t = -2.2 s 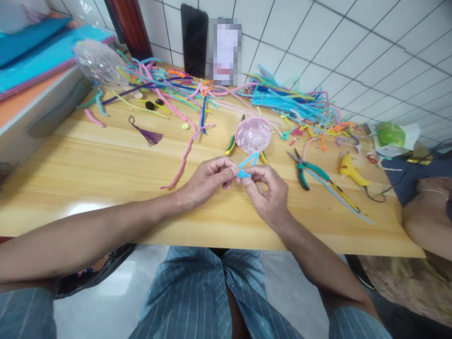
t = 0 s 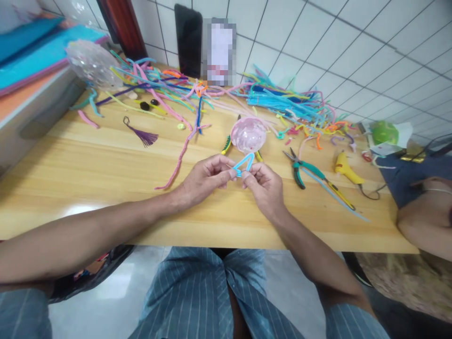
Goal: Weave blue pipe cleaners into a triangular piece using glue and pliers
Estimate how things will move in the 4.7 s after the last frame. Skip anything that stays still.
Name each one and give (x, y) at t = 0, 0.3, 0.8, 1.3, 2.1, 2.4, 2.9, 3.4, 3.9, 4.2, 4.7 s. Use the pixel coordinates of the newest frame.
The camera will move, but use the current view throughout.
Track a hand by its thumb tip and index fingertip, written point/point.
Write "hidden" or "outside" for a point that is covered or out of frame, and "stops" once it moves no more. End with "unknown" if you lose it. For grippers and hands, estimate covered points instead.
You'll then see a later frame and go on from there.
blue pipe cleaner triangle: (244, 165) (242, 168) (240, 167) (239, 166) (234, 166) (231, 170) (242, 163) (239, 166) (234, 170) (234, 167) (234, 172)
right hand: (241, 173)/(245, 178) (239, 174)/(243, 181) (236, 175)/(242, 181) (234, 176)/(239, 177) (238, 175)/(239, 178) (239, 178)/(235, 181) (241, 171)/(245, 174) (235, 176)/(239, 179) (235, 177)/(237, 179) (247, 171)/(247, 164) (277, 181)/(271, 185)

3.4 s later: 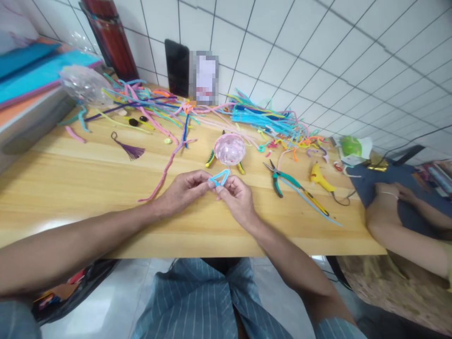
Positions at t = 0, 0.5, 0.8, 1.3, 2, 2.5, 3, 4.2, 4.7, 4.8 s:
blue pipe cleaner triangle: (220, 178) (215, 181) (215, 179) (216, 183) (218, 185) (230, 195) (232, 199) (234, 201) (230, 198) (224, 175)
left hand: (216, 185)/(215, 187) (217, 189)/(213, 191) (219, 189)/(209, 193) (220, 188)/(207, 196) (219, 190)/(211, 195) (228, 197)/(219, 205) (228, 200)/(219, 208) (228, 202)/(221, 209) (225, 198)/(223, 205) (219, 175)/(219, 187)
right hand: (215, 187)/(220, 189) (216, 188)/(218, 190) (225, 182)/(227, 176) (252, 191)/(248, 195) (257, 187)/(254, 190) (257, 185)/(254, 189) (279, 145)/(276, 152) (242, 116)/(245, 113) stops

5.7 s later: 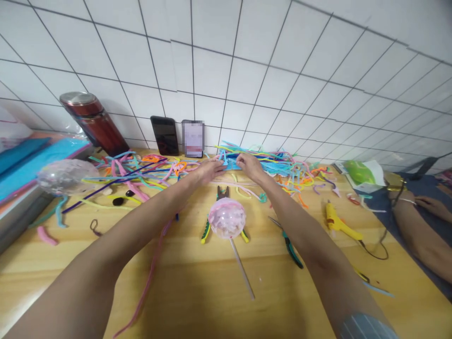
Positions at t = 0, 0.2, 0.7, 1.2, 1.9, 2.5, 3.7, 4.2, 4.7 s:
blue pipe cleaner triangle: (222, 158) (221, 157) (207, 149) (183, 252) (213, 278) (211, 279) (209, 275) (206, 267) (209, 274)
long blue pipe cleaner: hidden hidden (301, 81) (353, 198) (276, 272) (262, 273) (269, 278) (265, 285) (265, 285)
left hand: (225, 162)/(222, 161) (225, 163)/(220, 161) (212, 155)/(205, 156) (192, 271)/(184, 261) (222, 307)/(217, 285) (216, 295)/(217, 293) (214, 291)/(214, 291) (206, 282)/(211, 282) (209, 286)/(208, 291)
right hand: (237, 162)/(236, 164) (227, 147)/(226, 149) (376, 33)/(364, 51) (403, 139)/(398, 143) (238, 289)/(235, 292) (231, 280)/(227, 287) (236, 291)/(234, 300) (326, 253)/(325, 248) (352, 242)/(349, 226)

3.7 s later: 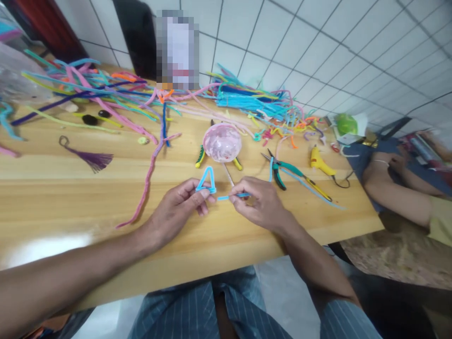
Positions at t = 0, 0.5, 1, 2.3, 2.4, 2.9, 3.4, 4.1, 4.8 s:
blue pipe cleaner triangle: (207, 182) (204, 179) (206, 186) (214, 181) (216, 181) (233, 176) stops
long blue pipe cleaner: (260, 190) (255, 198) stops
yellow hot glue gun: (320, 162) (320, 162) (322, 163) (260, 187) (264, 188) (282, 192) (270, 189) stops
left hand: (213, 190)/(212, 195) (205, 188)/(208, 192) (207, 193)/(205, 200) (211, 189)/(210, 192) (213, 189)/(211, 194) (235, 184)/(230, 190) (234, 185)/(229, 189) stops
right hand: (232, 195)/(230, 200) (309, 175)/(309, 173) (328, 176)/(328, 166) (258, 193)/(250, 185) (262, 193)/(254, 185) (275, 197)/(267, 186) (270, 195)/(260, 188) (269, 197)/(261, 188) (269, 199)/(263, 188)

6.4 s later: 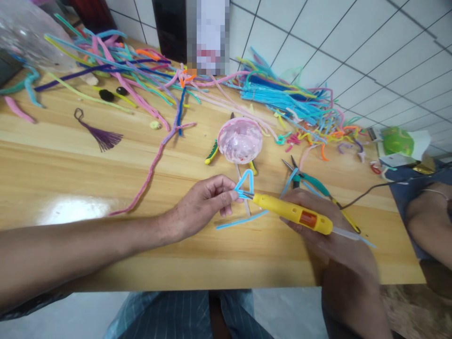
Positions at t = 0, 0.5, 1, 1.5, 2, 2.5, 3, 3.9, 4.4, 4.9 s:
right hand: (285, 219)/(283, 217) (285, 218)/(283, 215) (285, 217)/(284, 217) (285, 217)/(286, 218) stops

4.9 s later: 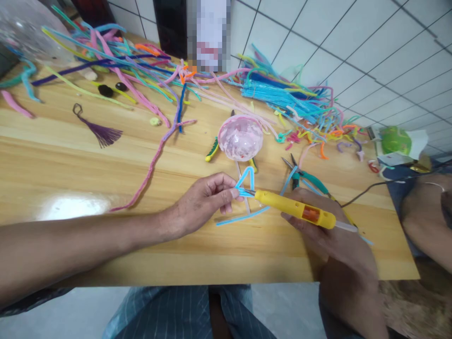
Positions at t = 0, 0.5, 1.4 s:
yellow hot glue gun: (296, 209) (299, 209) (387, 167)
right hand: (285, 212)/(288, 215) (286, 212)/(286, 213) (366, 180)/(365, 176)

